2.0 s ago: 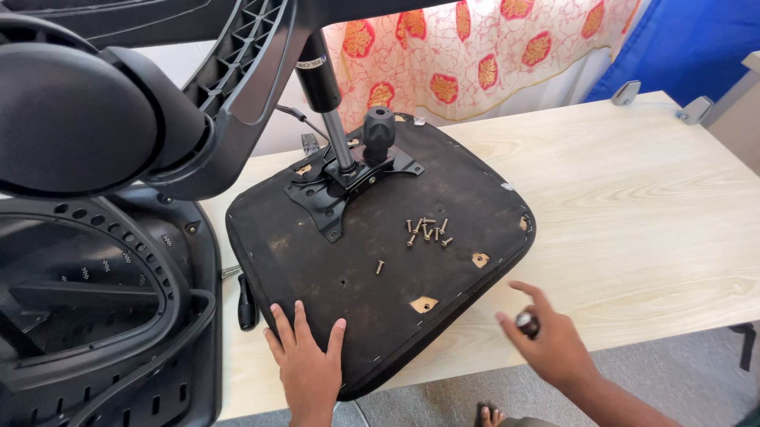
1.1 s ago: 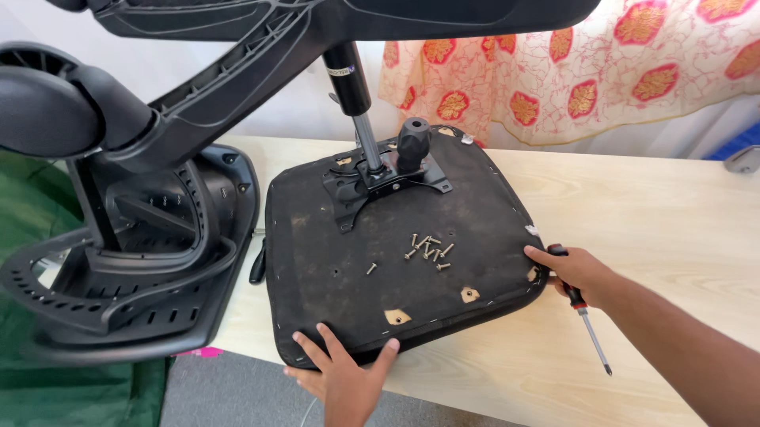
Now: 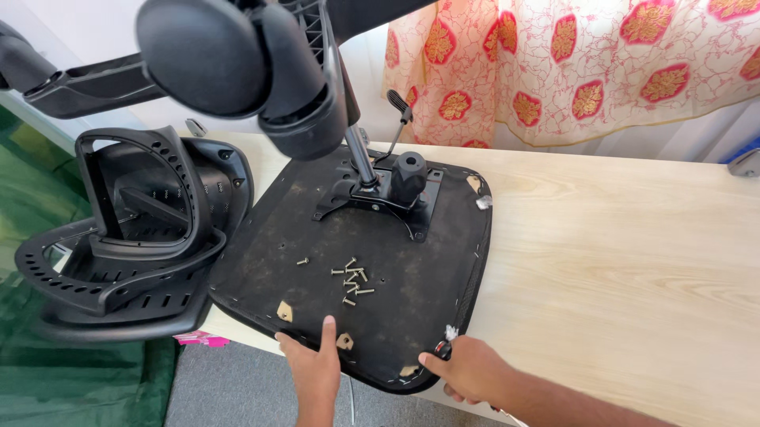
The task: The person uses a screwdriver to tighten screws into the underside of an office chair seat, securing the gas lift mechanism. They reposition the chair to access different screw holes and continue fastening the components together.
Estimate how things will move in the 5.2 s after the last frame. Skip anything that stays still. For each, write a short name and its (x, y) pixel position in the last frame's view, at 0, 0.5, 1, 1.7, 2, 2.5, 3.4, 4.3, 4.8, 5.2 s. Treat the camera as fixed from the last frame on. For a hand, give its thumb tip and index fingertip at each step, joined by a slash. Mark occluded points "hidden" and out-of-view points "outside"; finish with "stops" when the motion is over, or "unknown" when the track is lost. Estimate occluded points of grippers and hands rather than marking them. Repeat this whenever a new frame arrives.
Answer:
red and black screwdriver: (446, 350) (491, 221) (531, 219) (535, 282) (526, 319) (473, 417) (453, 343) (399, 270) (392, 272) (393, 285)
wheeled chair base with gas lift mechanism: (347, 101) (358, 104) (353, 103) (361, 98) (366, 100) (404, 124) (403, 122) (404, 121) (391, 125) (396, 143)
pile of metal screws: (353, 280) (353, 280) (353, 280) (353, 280) (353, 280) (353, 280) (353, 280) (353, 280) (353, 280) (266, 244)
left hand: (330, 319)/(277, 340) (365, 343)/(306, 342) (386, 362)/(314, 359) (329, 361)/(301, 341) (295, 346)/(280, 315) (265, 313)/(250, 280) (257, 291)/(253, 278) (312, 294)/(288, 250) (332, 267)/(321, 225) (329, 253)/(333, 224)
right hand: (419, 356)/(448, 383) (469, 228)/(485, 223) (475, 192)/(501, 199) (484, 232)/(507, 239) (478, 262)/(502, 278) (445, 335)/(475, 339) (421, 333)/(465, 320) (365, 265)/(399, 227) (360, 266)/(395, 230) (361, 276)/(398, 250)

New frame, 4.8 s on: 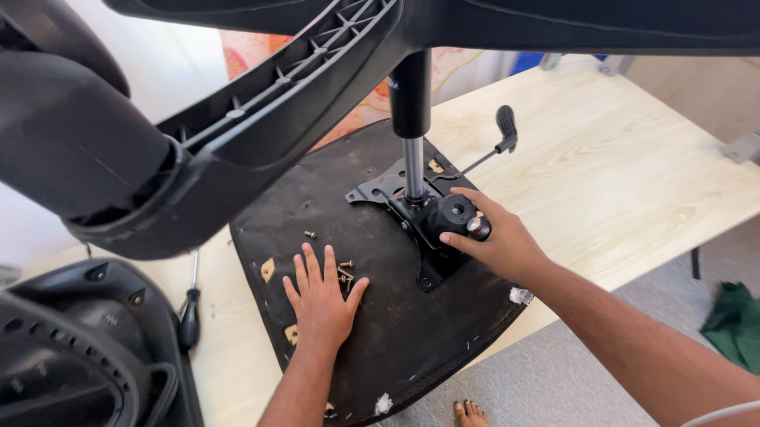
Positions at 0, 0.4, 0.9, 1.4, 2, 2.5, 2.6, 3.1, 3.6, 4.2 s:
red and black screwdriver: (479, 228) (485, 238) (482, 229) (483, 216) (466, 228) (496, 234) (520, 265) (487, 234) (484, 226) (463, 233)
wheeled chair base with gas lift mechanism: (410, 100) (429, 112) (431, 104) (414, 102) (407, 97) (407, 104) (406, 105) (419, 104) (405, 104) (371, 113)
pile of metal screws: (344, 273) (346, 269) hidden hidden (325, 278) (317, 279) (317, 279) (318, 282) hidden hidden
left hand: (366, 281)/(325, 248) (355, 269)/(338, 240) (338, 269)/(338, 261) (339, 285)/(334, 262) (336, 281)/(316, 260) (322, 276)/(314, 270) (324, 277)/(311, 262) (325, 275)/(315, 273) (328, 275)/(320, 255) (331, 270)/(322, 253)
right hand: (445, 240)/(452, 194) (450, 248)/(461, 212) (444, 235)/(459, 196) (453, 239)/(447, 195) (433, 242)/(434, 197) (471, 215)/(461, 215) (476, 199)/(465, 213) (433, 200)/(431, 201) (423, 202)/(419, 202) (397, 210)/(398, 205)

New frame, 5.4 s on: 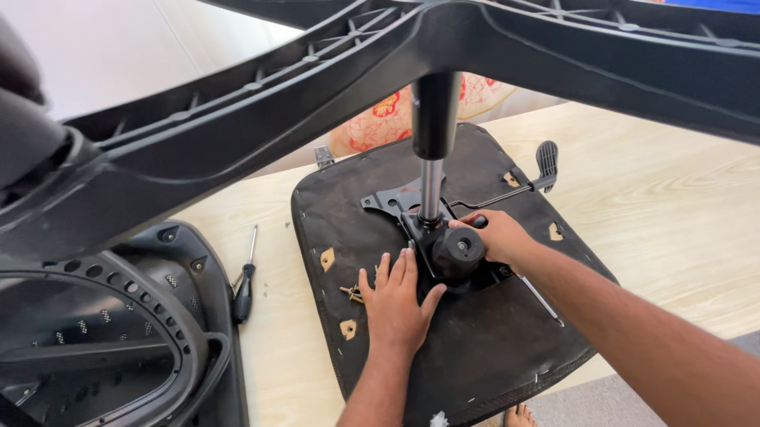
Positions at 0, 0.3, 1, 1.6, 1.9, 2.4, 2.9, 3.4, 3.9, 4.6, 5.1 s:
red and black screwdriver: (519, 273) (520, 274) (509, 273) (511, 271) (510, 274) (558, 286) (571, 300) (526, 250) (570, 305) stops
left hand: (442, 288)/(406, 251) (443, 283)/(410, 249) (436, 279)/(406, 246) (432, 281)/(405, 250) (430, 279)/(404, 249) (410, 294)/(407, 266) (414, 306)/(407, 275) (419, 302)/(411, 279) stops
right hand: (452, 225)/(456, 230) (455, 224)/(457, 228) (450, 221)/(454, 227) (448, 222)/(451, 225) (446, 223)/(451, 227) (497, 242)/(494, 231) (506, 252)/(511, 247) stops

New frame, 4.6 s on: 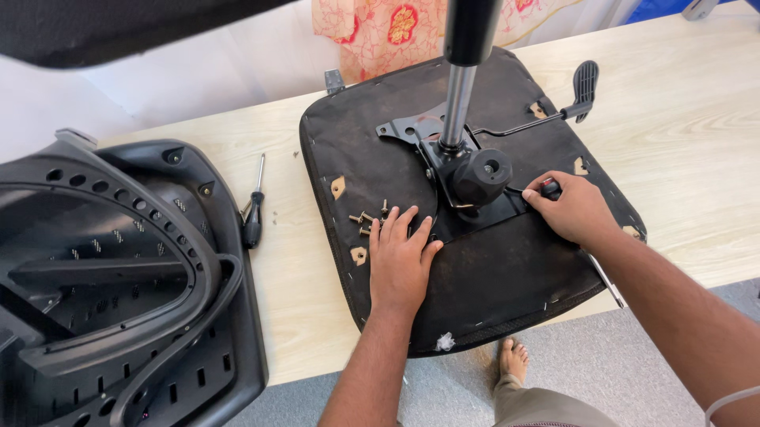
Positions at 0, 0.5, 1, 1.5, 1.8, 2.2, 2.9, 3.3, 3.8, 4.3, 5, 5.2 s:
red and black screwdriver: (589, 254) (588, 254) (589, 255) (585, 249) (590, 251) (591, 250) (593, 250) (590, 249) (577, 250) (544, 255) (521, 190) (526, 183)
metal screw: hidden hidden hidden hidden hidden hidden hidden hidden (377, 241) (389, 243) (419, 241) (431, 233)
left hand: (439, 241)/(427, 218) (441, 242)/(428, 220) (439, 241)/(427, 218) (418, 241)/(415, 218) (424, 247)/(419, 229) (424, 245)/(421, 232) (412, 245)/(415, 228) (387, 250)/(385, 219) (380, 250)/(371, 236) (387, 250)/(383, 243) (427, 243)/(420, 232) (433, 238)/(430, 230)
right hand: (526, 195)/(531, 194) (526, 196)/(530, 195) (526, 197)/(529, 196) (538, 185)/(535, 193) (530, 199)/(531, 197) (529, 198)/(530, 198) (529, 199)/(531, 200) (530, 192)/(540, 182) (525, 197)/(530, 202) (498, 189)/(497, 193) (553, 118)/(544, 138) (559, 111)/(549, 130)

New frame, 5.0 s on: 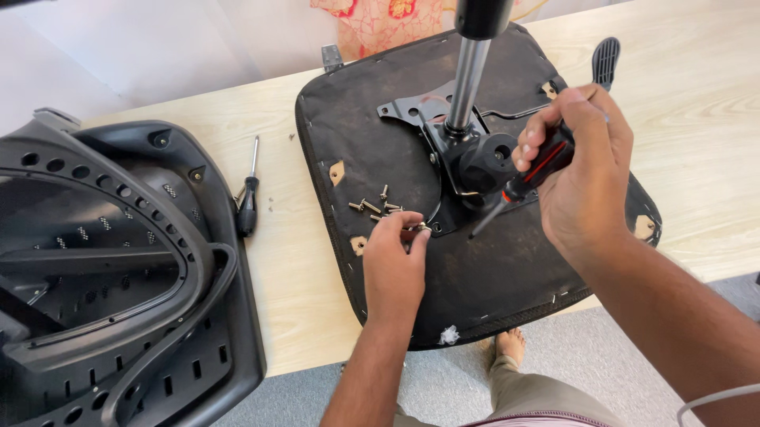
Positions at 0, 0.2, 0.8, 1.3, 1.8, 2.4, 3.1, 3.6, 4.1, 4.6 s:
red and black screwdriver: (531, 176) (537, 169) (528, 167) (494, 173) (483, 174) (467, 176) (455, 166) (442, 165) (437, 160) (425, 163)
metal screw: (418, 228) (430, 220) (435, 221) (438, 222) stops
left hand: (426, 230)/(419, 218) (432, 225)/(429, 216) (443, 228)/(439, 222) (444, 224)/(430, 215) (444, 225)/(432, 216) (444, 225)/(433, 217) (442, 227)/(435, 214) (444, 232)/(443, 216) (442, 233)/(433, 216) (445, 234)/(433, 216)
right hand: (569, 98)/(558, 119) (576, 89)/(564, 111) (567, 107)/(548, 133) (514, 127)/(497, 145) (498, 126)/(482, 147) (474, 122)/(460, 149) (445, 156)/(455, 130) (431, 179)/(422, 110) (433, 160)/(407, 124) (412, 174)/(393, 138)

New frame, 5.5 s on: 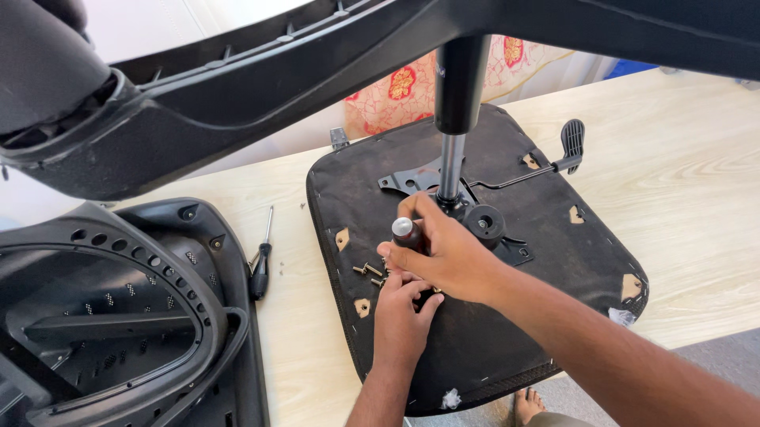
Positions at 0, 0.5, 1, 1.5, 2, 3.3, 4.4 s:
red and black screwdriver: (408, 241) (411, 241) (391, 245) (398, 246) stops
right hand: (385, 250)/(398, 228) (389, 253)/(397, 239) (376, 259)/(379, 234) (389, 264)/(391, 231) (387, 258)/(387, 228) stops

